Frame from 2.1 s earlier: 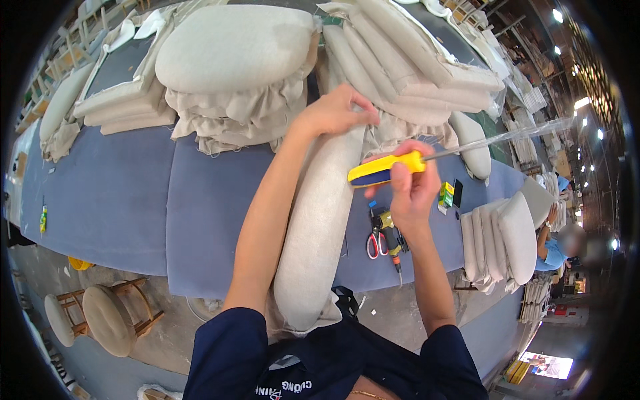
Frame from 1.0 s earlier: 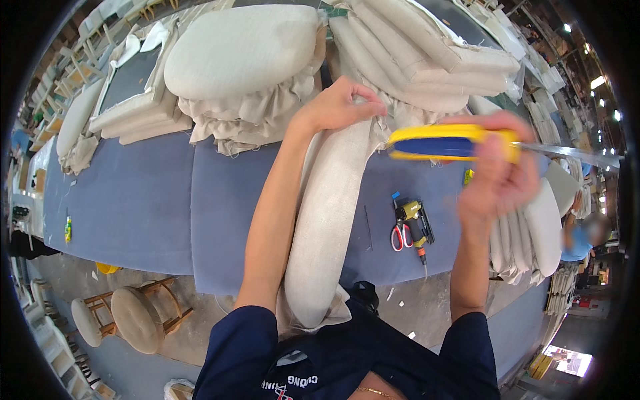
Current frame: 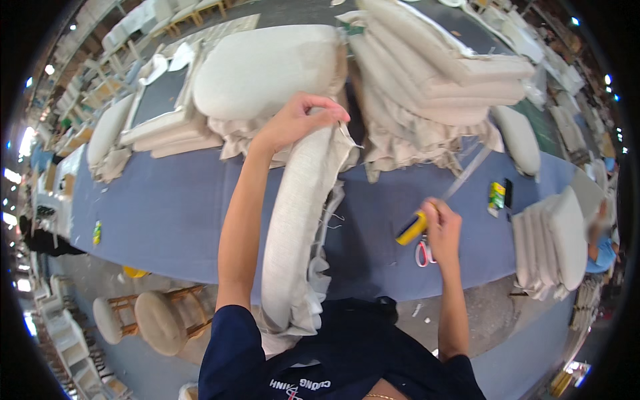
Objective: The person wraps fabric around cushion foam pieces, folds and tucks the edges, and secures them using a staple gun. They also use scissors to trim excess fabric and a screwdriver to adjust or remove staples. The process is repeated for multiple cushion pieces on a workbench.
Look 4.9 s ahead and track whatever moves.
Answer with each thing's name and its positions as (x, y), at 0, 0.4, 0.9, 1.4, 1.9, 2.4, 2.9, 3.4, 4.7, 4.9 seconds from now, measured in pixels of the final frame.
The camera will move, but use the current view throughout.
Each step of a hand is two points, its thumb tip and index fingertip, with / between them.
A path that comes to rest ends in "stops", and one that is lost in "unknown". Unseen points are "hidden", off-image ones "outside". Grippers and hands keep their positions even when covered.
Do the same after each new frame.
beige upholstered seat cushion: (300, 222) (256, 228) (288, 235) (330, 209) (322, 196) (335, 238) (324, 249) (332, 240) (352, 270) (358, 262)
yellow and blue screwdriver: (428, 214) (404, 282) (411, 252) stops
yellow and black pneumatic staple gun: (440, 240) (440, 240) (440, 240) (445, 237) (415, 274) (415, 238) (398, 243) (418, 237) (442, 253) (442, 253)
left hand: (335, 115)/(341, 118) (200, 167)/(202, 157) (226, 201)/(214, 168) (308, 134)/(311, 118) (276, 141)/(276, 120) (335, 170)/(344, 143) (356, 179)/(364, 149) (329, 221)/(332, 175) (282, 287)/(281, 286) (309, 274)/(306, 267)
right hand: (423, 207)/(422, 205) (402, 272)/(404, 281) (419, 245)/(427, 235) (432, 241)/(438, 223) (397, 272)/(407, 269) (384, 244)/(401, 226) (375, 242)/(380, 228) (400, 244)/(405, 229) (456, 212)/(439, 208) (456, 213)/(436, 208)

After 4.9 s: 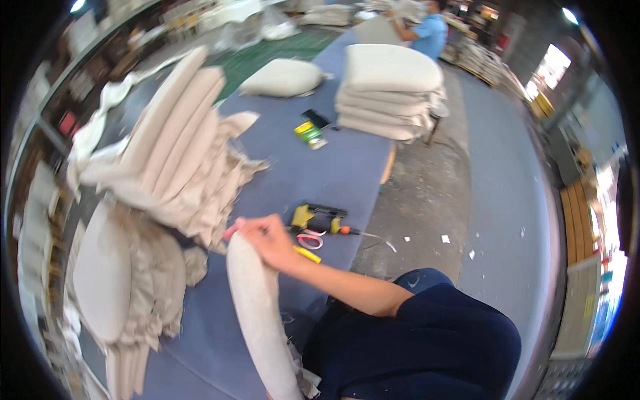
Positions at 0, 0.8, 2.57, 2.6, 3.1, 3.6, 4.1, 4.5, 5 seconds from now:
beige upholstered seat cushion: (262, 315) (267, 329) (255, 326) (256, 326) (257, 319) (260, 322) (256, 321) stops
thin metal upholstery needle: (289, 260) (289, 260) (289, 260) (289, 260) (273, 248) (255, 234) (243, 249) (238, 249) (244, 270)
left hand: (269, 349)/(267, 346) (316, 362)/(311, 358) (260, 316)/(248, 302) (260, 316)/(248, 301) (242, 302)/(229, 293) (221, 260)/(228, 266) (217, 257)/(226, 264) stops
right hand: (237, 225)/(229, 239) (230, 281)/(225, 262) (252, 281)/(254, 274) (255, 280)/(257, 273) (271, 264)/(272, 259) (253, 239)/(254, 237) (234, 261)/(230, 262) (229, 259)/(227, 261) (233, 265)/(225, 266)

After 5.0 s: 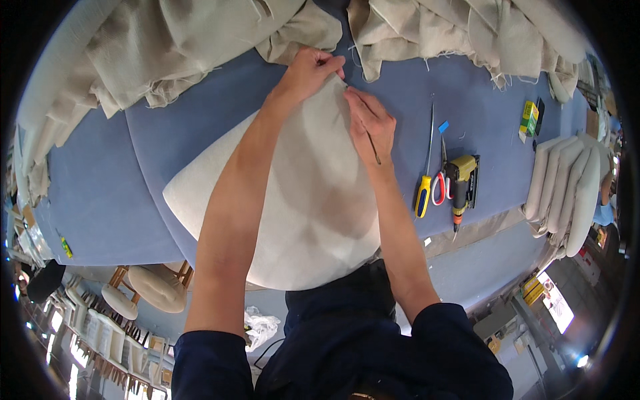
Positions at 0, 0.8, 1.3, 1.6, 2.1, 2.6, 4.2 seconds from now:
beige upholstered seat cushion: (290, 190) (292, 191) (292, 188) (294, 188) (297, 189) (314, 191) (288, 289)
thin metal upholstery needle: (367, 133) (353, 98) (374, 154) (403, 132) (414, 137) hidden (406, 260)
left hand: (346, 61)/(338, 77) (342, 60)/(337, 75) (340, 61)/(336, 75) (340, 60)/(335, 75) (343, 68)/(333, 74) (377, 196)/(379, 176) (212, 352)/outside
right hand: (357, 101)/(348, 91) (360, 107)/(358, 97) (363, 122)/(354, 114) (371, 120)/(369, 111) (413, 136)/(413, 120) (391, 122)/(393, 119) (396, 256)/(389, 255)

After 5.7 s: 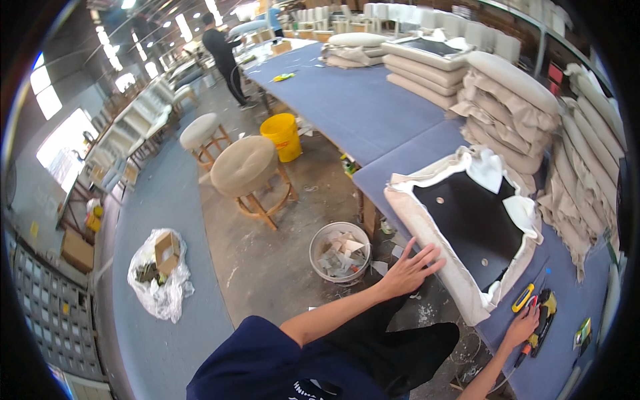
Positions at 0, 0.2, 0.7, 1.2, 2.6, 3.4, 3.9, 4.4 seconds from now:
red and white scissors: (533, 303) (534, 297) (552, 308) (448, 384) (462, 362) (483, 351) (485, 353) (495, 332)
left hand: (421, 271)/(439, 252) (417, 244)/(434, 224) (424, 235)/(434, 226) (418, 262)/(433, 246) (488, 308)/(478, 302) (483, 309)/(469, 305) (480, 293)/(474, 297) (476, 283)/(470, 286)
right hand: (527, 307)/(536, 301) (531, 298)/(537, 294) (549, 309)/(553, 301) (445, 378)/(427, 382) (463, 356)/(436, 366) (484, 334)/(459, 352) (486, 324)/(467, 336) (490, 305)/(478, 322)

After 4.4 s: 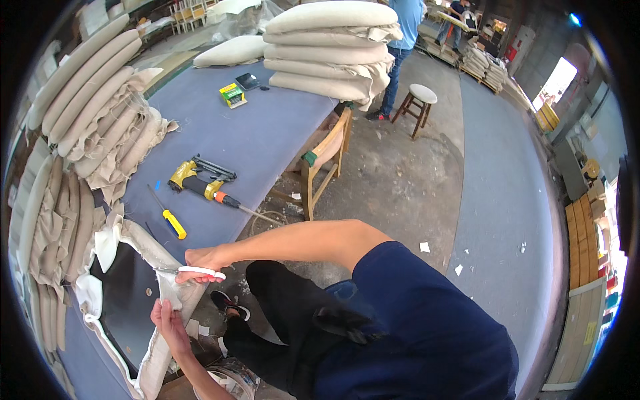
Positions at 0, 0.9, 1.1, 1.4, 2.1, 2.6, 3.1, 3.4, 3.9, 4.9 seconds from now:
beige upholstered seat cushion: (130, 300) (142, 303) (142, 303) (142, 303) (142, 303) (136, 303) (134, 306) (134, 306) (134, 306) (138, 312)
red and white scissors: (195, 272) (199, 206) (197, 206) (216, 180) (207, 193) (200, 202) (199, 202) (205, 199) (195, 183) (187, 207)
small fabric scrap: (168, 292) outside outside (284, 392) hidden hidden hidden hidden hidden hidden
small white padding scrap: hidden hidden hidden hidden hidden hidden (153, 264) (147, 327) hidden hidden
left hand: (165, 302)/(171, 306) outside outside outside (236, 393)/(220, 392) (184, 266)/(177, 273) (141, 254)/(148, 255) (154, 331)/(159, 333) outside (169, 354)/(154, 347)
right hand: (178, 280)/(203, 281) (187, 197)/(193, 212) (186, 199)/(191, 212) (203, 174)/(204, 186) (194, 183)/(198, 201) (189, 192)/(195, 211) (187, 192)/(194, 211) (192, 191)/(198, 207) (187, 187)/(198, 181) (207, 249)/(200, 248)

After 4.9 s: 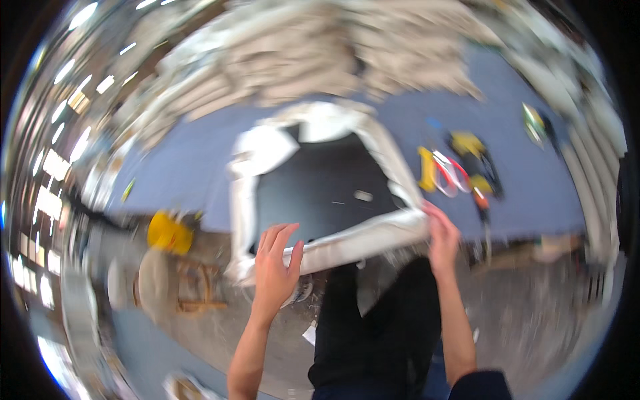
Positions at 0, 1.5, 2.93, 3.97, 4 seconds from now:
beige upholstered seat cushion: (320, 190) (374, 176) (369, 173) (374, 172) (374, 172)
left hand: (301, 246)/(297, 228) (408, 237)/(410, 227) (419, 227)/(414, 222) (408, 234)/(411, 219) (408, 235)/(411, 219)
right hand: (430, 217)/(423, 208) (410, 237)/(415, 223) stops

